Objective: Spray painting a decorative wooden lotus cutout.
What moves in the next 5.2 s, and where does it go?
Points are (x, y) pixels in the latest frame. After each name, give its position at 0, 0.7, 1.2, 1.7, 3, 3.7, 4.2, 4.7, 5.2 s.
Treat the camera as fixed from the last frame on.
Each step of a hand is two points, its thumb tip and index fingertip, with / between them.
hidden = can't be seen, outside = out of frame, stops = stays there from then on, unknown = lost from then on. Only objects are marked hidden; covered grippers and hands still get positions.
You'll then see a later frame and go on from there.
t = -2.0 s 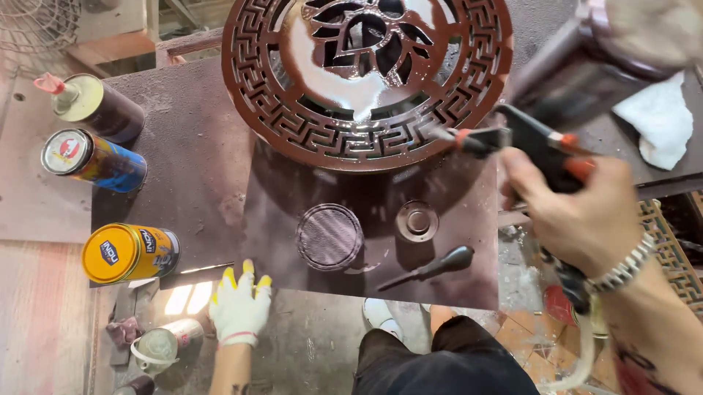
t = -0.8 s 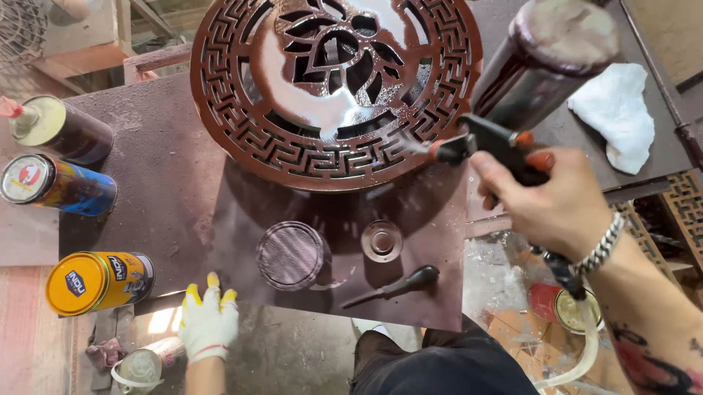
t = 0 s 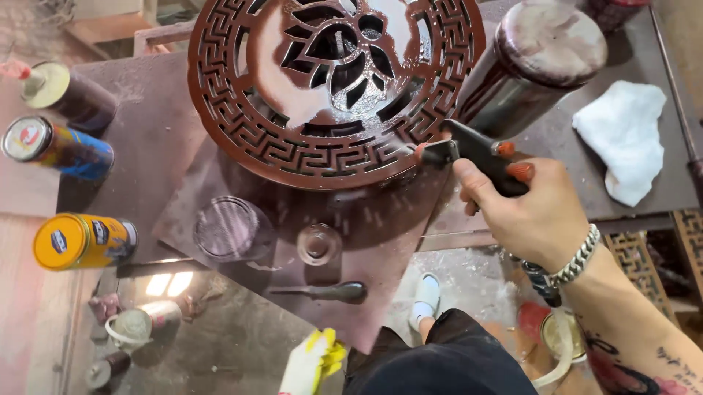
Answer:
spray gun with metal paint cup: (500, 121) (508, 129) (482, 139) (474, 149) (487, 129) (516, 136) (490, 131) (446, 115) (503, 96)
round wooden lotus cutout: (337, 53) (364, 59) (363, 60) (354, 56) (349, 54) (344, 51) (340, 56) stops
square paint-covered board: (327, 200) (342, 207) (350, 208) (352, 212) (390, 195) (396, 190) (405, 184) (416, 185) (416, 185)
wide paint-covered tin: (228, 228) (233, 225) (242, 232) (279, 252) (373, 259) (398, 253) (429, 248) (463, 241) (463, 241)
small paint-covered can: (319, 245) (321, 250) (331, 252) (371, 249) (449, 218) (462, 205) hidden hidden hidden
dark-handled screwdriver: (330, 292) (331, 300) (341, 301) (388, 293) (485, 258) (502, 249) (508, 263) (576, 186) (576, 186)
left hand: (322, 335)/(330, 340) (329, 340)/(333, 343) (346, 342)/(349, 343) (402, 342)/(399, 354) (306, 344)/(286, 318) (316, 343)/(309, 327) (343, 344)/(336, 332) (366, 340)/(365, 323) (373, 339)/(372, 323)
right hand: (466, 171)/(472, 201) (473, 190)/(478, 215) (447, 205)/(456, 230) (450, 208)/(458, 231) (458, 188)/(466, 213) (481, 192)/(489, 220) (457, 192)/(466, 218) (423, 175)/(441, 203) (460, 151)/(466, 177)

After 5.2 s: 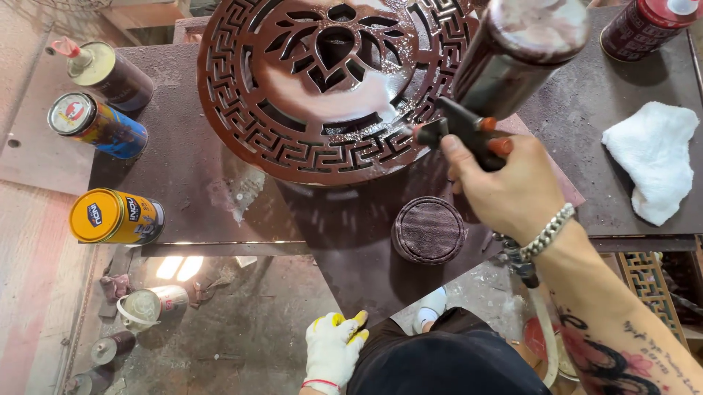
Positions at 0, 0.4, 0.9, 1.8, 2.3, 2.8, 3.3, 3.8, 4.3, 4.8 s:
spray gun with metal paint cup: (489, 99) (431, 104) (480, 125) (508, 125) (521, 123) (490, 132) (448, 126) (425, 150) (434, 157) (444, 168)
round wooden lotus cutout: (338, 55) (338, 55) (338, 55) (338, 55) (338, 55) (332, 58) (320, 62) (330, 59) stops
square paint-covered board: (402, 178) (402, 178) (402, 178) (402, 178) (402, 178) (406, 181) (394, 187) (373, 192) stops
wide paint-covered tin: (428, 230) (428, 230) (428, 230) (428, 230) (428, 230) (448, 212) (466, 197) (483, 181) stops
small paint-covered can: hidden hidden hidden hidden hidden hidden (498, 126) (503, 126) (503, 126) (512, 126)
dark-handled screwdriver: (529, 175) (529, 175) (529, 175) (529, 175) (529, 175) (536, 149) (526, 142) stops
left hand: (364, 336)/(365, 320) (366, 335)/(366, 319) (364, 335)/(364, 318) (365, 332)/(365, 317) (367, 332)/(367, 317) (392, 333)/(397, 310) (365, 317)/(370, 299) (362, 314)/(367, 297) (355, 310)/(363, 295) (349, 310)/(359, 295)
right hand: (447, 149)/(453, 175) (406, 162)/(414, 181) (448, 180)/(456, 211) (466, 180)/(472, 201) (477, 180)/(481, 208) (451, 188)/(458, 214) (426, 181)/(439, 204) (405, 206)/(420, 231) (411, 207)/(427, 237) (414, 220)/(425, 252)

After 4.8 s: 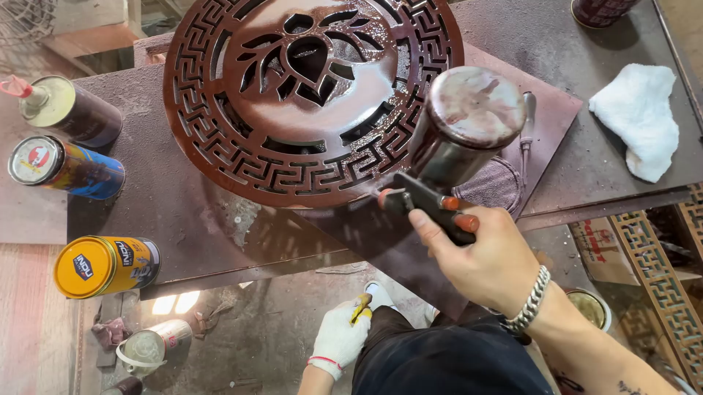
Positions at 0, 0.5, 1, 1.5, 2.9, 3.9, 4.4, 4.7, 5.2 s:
spray gun with metal paint cup: (445, 167) (490, 153) (590, 143) (586, 155) (447, 149) (465, 158) (496, 150) (463, 171) (513, 122)
round wooden lotus cutout: (312, 68) (312, 68) (330, 76) (326, 95) (300, 84) stops
square paint-covered board: (373, 214) (373, 214) (460, 175) (479, 163) (396, 134) stops
wide paint-covered tin: (492, 184) (492, 184) (523, 196) (546, 159) (516, 144) stops
small paint-covered can: (509, 118) (513, 117) (517, 116) (516, 94) hidden (477, 63) stops
dark-handled screwdriver: (527, 129) (543, 113) (559, 96) (557, 80) (500, 49) stops
left hand: (364, 316)/(370, 300) (383, 311)/(381, 297) (408, 295)/(404, 307) (440, 291)/(433, 299) (315, 303)/(319, 295) (319, 304)/(325, 297) (317, 304)/(322, 297) (316, 302)/(321, 294) (311, 302)/(318, 296)
right hand: (422, 224)/(437, 254) (456, 207)/(464, 235) (548, 200)/(535, 198) (549, 216)/(539, 228) (421, 203)/(431, 220) (436, 220)/(448, 243) (464, 205)/(477, 230) (440, 225)/(449, 240) (488, 184)/(497, 213)

